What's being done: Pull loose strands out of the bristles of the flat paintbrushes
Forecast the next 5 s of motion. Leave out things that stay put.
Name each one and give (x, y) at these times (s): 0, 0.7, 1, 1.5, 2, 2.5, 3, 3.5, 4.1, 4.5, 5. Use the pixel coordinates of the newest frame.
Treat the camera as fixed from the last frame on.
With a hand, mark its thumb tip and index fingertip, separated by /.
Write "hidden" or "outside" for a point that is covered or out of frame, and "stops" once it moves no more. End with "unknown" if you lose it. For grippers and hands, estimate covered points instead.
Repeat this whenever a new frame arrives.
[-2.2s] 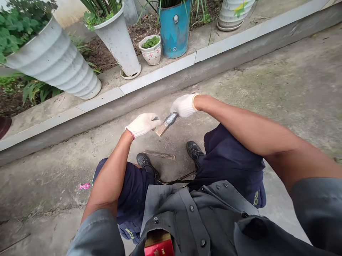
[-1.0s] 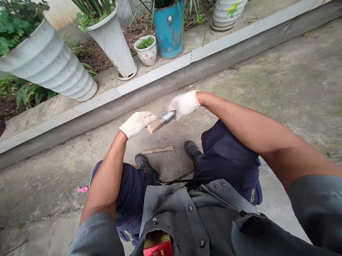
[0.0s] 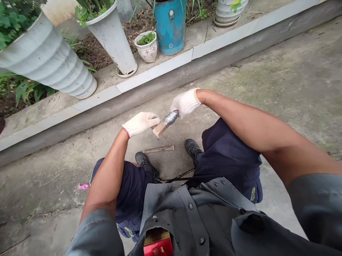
wooden stick wound with silver line: (172, 117) (172, 98) (169, 107) (167, 109) (166, 94) (170, 113) (167, 107) (169, 96) (169, 115) (163, 98) (170, 97)
left hand: (159, 121)/(157, 127) (157, 116)/(157, 122) (154, 117)/(153, 125) (156, 115)/(157, 119) (158, 115)/(159, 120) (155, 118)/(152, 126) (157, 112)/(158, 118) (161, 119)/(160, 125) (150, 114)/(149, 122) (155, 111)/(157, 116) (157, 117)/(158, 123)
right hand: (182, 118)/(180, 118) (171, 103)/(170, 102) (173, 108)/(172, 108) (172, 115)/(173, 113) (171, 98)/(170, 96) (179, 114)/(175, 114) (173, 115)/(173, 112) (175, 102)/(173, 97) (177, 116)/(174, 116) (169, 107)/(170, 106) (172, 100)/(171, 98)

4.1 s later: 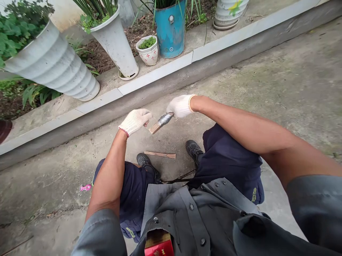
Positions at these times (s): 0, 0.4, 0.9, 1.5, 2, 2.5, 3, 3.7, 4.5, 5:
wooden stick wound with silver line: (169, 116) (164, 99) (170, 98) (168, 114) (164, 109) (170, 98) (170, 114) (170, 92) (169, 112) (167, 97)
left hand: (151, 116)/(150, 123) (156, 112)/(157, 117) (158, 118)/(158, 124) (152, 115)/(151, 122) (156, 115)/(155, 119) (164, 122)/(163, 127) (150, 115)/(150, 122) (164, 122)/(165, 127) (156, 117)/(156, 122) (166, 125)/(167, 132)
right hand: (178, 117)/(175, 118) (169, 109)/(171, 108) (173, 101)/(172, 100) (177, 115)/(174, 115) (172, 116)/(172, 113) (176, 104)/(173, 100) (178, 114)/(176, 115) (176, 99)/(174, 95) (176, 117)/(176, 115) (172, 102)/(172, 99)

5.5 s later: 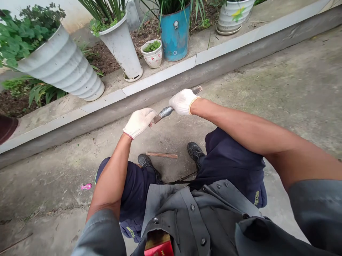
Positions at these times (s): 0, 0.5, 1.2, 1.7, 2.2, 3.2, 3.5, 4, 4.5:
wooden stick wound with silver line: (174, 107) (167, 104) (172, 118) (170, 99) (176, 120) (174, 125) (168, 105) (179, 111) (166, 107)
left hand: (154, 114)/(156, 120) (159, 117)/(160, 123) (155, 116)/(155, 121) (165, 119)/(166, 123) (157, 119)/(155, 125) (157, 120)/(153, 128) (163, 118)/(164, 126) (158, 117)/(157, 124) (159, 111)/(161, 116)
right hand: (178, 110)/(177, 108) (166, 114)/(172, 110) (175, 122)/(177, 118) (169, 106)/(174, 103) (179, 124)/(180, 121) (181, 128)/(181, 126) (169, 114)/(174, 111) (182, 117)/(180, 115) (166, 118)/(170, 115)

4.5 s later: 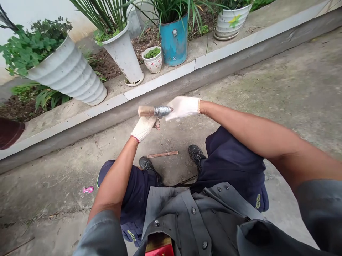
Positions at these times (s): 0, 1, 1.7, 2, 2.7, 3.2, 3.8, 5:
wooden stick wound with silver line: (166, 111) (174, 105) (168, 111) (174, 100) (171, 115) (178, 104) (171, 114) (168, 105)
left hand: (159, 115)/(161, 119) (167, 128)/(170, 130) (159, 120)/(160, 126) (167, 127)/(169, 133) (161, 121)/(159, 127) (165, 126)/(166, 129) (163, 122)/(163, 125) (163, 120)/(165, 126)
right hand: (166, 121)/(170, 119) (177, 110)/(178, 108) (170, 119)/(174, 115) (177, 105)/(177, 102) (175, 123)/(177, 120) (181, 108)/(179, 106) (174, 122)/(175, 119) (171, 112)/(172, 110)

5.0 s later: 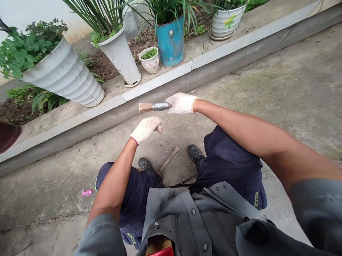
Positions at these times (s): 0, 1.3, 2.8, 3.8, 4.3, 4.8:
wooden stick wound with silver line: (166, 106) (181, 102) (167, 108) (172, 120) (169, 131) (161, 118)
bare flat wooden stick: (168, 160) (168, 160) (168, 160) (168, 160) (168, 160) (169, 148)
left hand: (162, 121)/(163, 126) (162, 126)/(161, 132) (160, 119)/(163, 125) (160, 130)/(163, 129) (169, 138)/(167, 139) (173, 146)/(172, 147)
right hand: (169, 113)/(170, 110) (179, 107)/(179, 106) (170, 115)/(170, 113) (178, 121)/(178, 122) (179, 128)/(178, 129) (174, 129)/(177, 125)

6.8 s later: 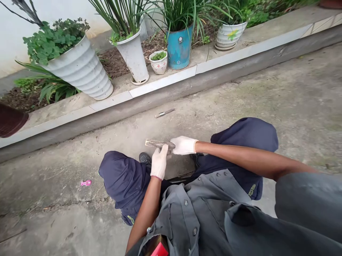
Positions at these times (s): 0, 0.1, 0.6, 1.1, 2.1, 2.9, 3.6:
bare flat wooden stick: (167, 146) (170, 144) (173, 145) (190, 130) (186, 127) (156, 144) (171, 156)
left hand: (166, 145)/(169, 146) (163, 149)/(164, 148) (170, 143)/(171, 147) (168, 143)/(170, 143) (175, 145)/(177, 144) (180, 145)/(184, 147) (184, 148)/(183, 148)
right hand: (172, 152)/(175, 151) (174, 151)/(177, 149) (171, 149)/(178, 146) (180, 131)/(179, 128) (183, 130)/(183, 128) (181, 137)/(184, 132) (195, 147)/(195, 143)

